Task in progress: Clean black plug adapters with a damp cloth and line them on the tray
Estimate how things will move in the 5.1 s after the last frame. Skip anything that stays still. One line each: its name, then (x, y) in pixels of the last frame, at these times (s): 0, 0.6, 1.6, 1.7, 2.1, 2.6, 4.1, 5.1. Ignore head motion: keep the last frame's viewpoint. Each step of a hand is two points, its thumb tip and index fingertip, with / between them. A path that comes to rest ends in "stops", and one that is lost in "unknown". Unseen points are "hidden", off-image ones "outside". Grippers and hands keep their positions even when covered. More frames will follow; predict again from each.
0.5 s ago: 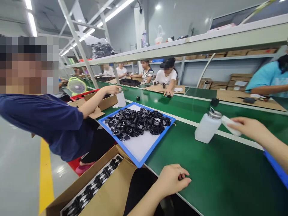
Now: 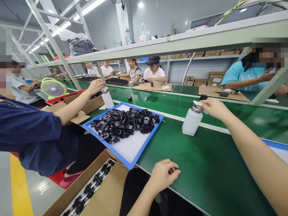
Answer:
white cleaning cloth: (198, 104) (195, 104) (196, 104) (196, 103) (197, 103) (196, 105) (195, 104) (160, 145)
black adapter body: (130, 99) (130, 99) (130, 99) (130, 99) (130, 99) (130, 99) (166, 151) (162, 154)
left hand: (178, 171)/(180, 168) (178, 170)/(180, 168) (177, 171)/(179, 168) (177, 170)/(179, 168) (177, 170)/(179, 168) (166, 130)/(162, 131) (171, 162)/(173, 156) (164, 158)/(160, 152)
right hand: (202, 105)/(196, 105) (200, 105)/(196, 102) (203, 105)/(199, 102) (202, 105)/(199, 102) (203, 105)/(199, 102) (202, 106)/(198, 102) (202, 105)/(197, 103) (166, 146)/(161, 138)

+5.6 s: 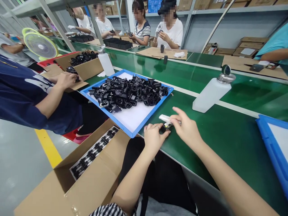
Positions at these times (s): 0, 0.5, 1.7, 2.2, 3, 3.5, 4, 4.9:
white cleaning cloth: (165, 118) (162, 120) (166, 128) (175, 120) (171, 121) (201, 139) (204, 137) (204, 137)
black adapter body: (166, 127) (163, 129) hidden (170, 128) (167, 131) (172, 128) stops
black plug cap with prongs: hidden hidden hidden hidden hidden hidden (129, 104) (201, 137)
left hand: (168, 130)/(164, 125) (167, 129)/(164, 128) (170, 132)/(165, 130) (172, 133)/(168, 126) (169, 131)/(167, 128) (153, 130)/(151, 121) (128, 107)/(128, 102) (176, 135)/(172, 124)
right hand: (174, 117)/(171, 107) (168, 123)/(164, 115) (174, 128)/(166, 123) (183, 119)/(180, 114) (173, 126)/(168, 122) (208, 133)/(208, 131) unknown

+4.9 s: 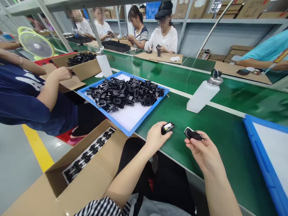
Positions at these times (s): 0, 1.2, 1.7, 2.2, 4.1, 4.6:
black adapter body: (168, 128) (177, 139) (177, 140) (178, 138) hidden hidden
black plug cap with prongs: (193, 134) (178, 137) (178, 137) (180, 134) hidden hidden
left hand: (170, 133)/(167, 124) (176, 141)/(176, 133) (174, 142)/(174, 132) (172, 145)/(171, 136) unknown
right hand: (190, 138)/(194, 133) (179, 142)/(177, 133) (179, 142)/(176, 135) (181, 147)/(180, 139) unknown

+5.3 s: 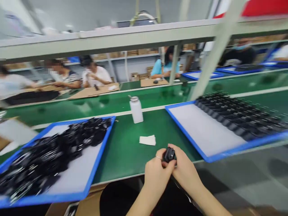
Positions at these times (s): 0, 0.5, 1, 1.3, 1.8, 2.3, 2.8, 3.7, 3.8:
white cleaning cloth: (148, 140) (148, 140) (148, 140) (148, 140) (148, 142) (148, 134) (143, 110) (136, 97) (135, 97)
black adapter body: (169, 158) (195, 105) (193, 102) (193, 103) (190, 105) stops
black plug cap with prongs: (170, 154) (196, 101) (194, 99) (193, 100) (190, 102) stops
left hand: (171, 158)/(166, 149) (145, 161)/(145, 158) (148, 162)/(149, 159) (148, 163)/(150, 160) (140, 148)/(144, 144) (148, 135)/(147, 131) (141, 118)/(140, 119) (147, 124)/(146, 125) (146, 124)/(146, 125)
right hand: (168, 158)/(168, 145) (190, 105)/(193, 102) (187, 103)/(196, 100) (190, 105)/(195, 101) (148, 138)/(151, 137) (148, 133)/(151, 131) (146, 107)/(145, 107) (139, 97)/(137, 96) (139, 98)/(136, 96)

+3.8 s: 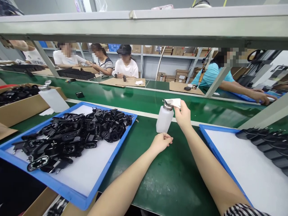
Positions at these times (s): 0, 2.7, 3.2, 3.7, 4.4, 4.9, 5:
black adapter body: (80, 95) (80, 95) (80, 95) (80, 95) (127, 101) (148, 109) (154, 133)

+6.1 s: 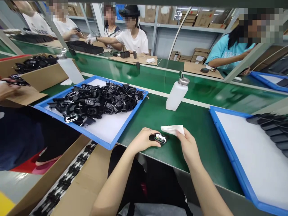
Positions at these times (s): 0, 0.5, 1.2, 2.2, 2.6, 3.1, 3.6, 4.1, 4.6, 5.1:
white cleaning cloth: (173, 130) (170, 141) (158, 141) (160, 143) (168, 135) (193, 146) (199, 140) stops
black adapter body: (158, 139) (156, 138) (159, 139) (165, 139) (160, 141) (165, 139) (166, 139) (166, 139) (166, 139) (169, 146)
black plug cap with prongs: hidden hidden hidden hidden hidden hidden hidden (144, 132) (187, 147) (180, 142)
left hand: (161, 145)/(161, 136) (161, 146)/(161, 137) (156, 141)/(159, 140) (161, 143)/(163, 137) (164, 145)/(162, 137) (165, 147)/(161, 134) (119, 115)/(119, 108) (136, 135)/(140, 129) (165, 153)/(160, 139) (168, 151)/(169, 140)
right hand: (177, 129)/(173, 127) (177, 145)/(169, 140) (166, 149)/(156, 139) (169, 150)/(161, 141) (174, 141)/(167, 133) (198, 146)/(193, 140) (205, 142)/(207, 134) unknown

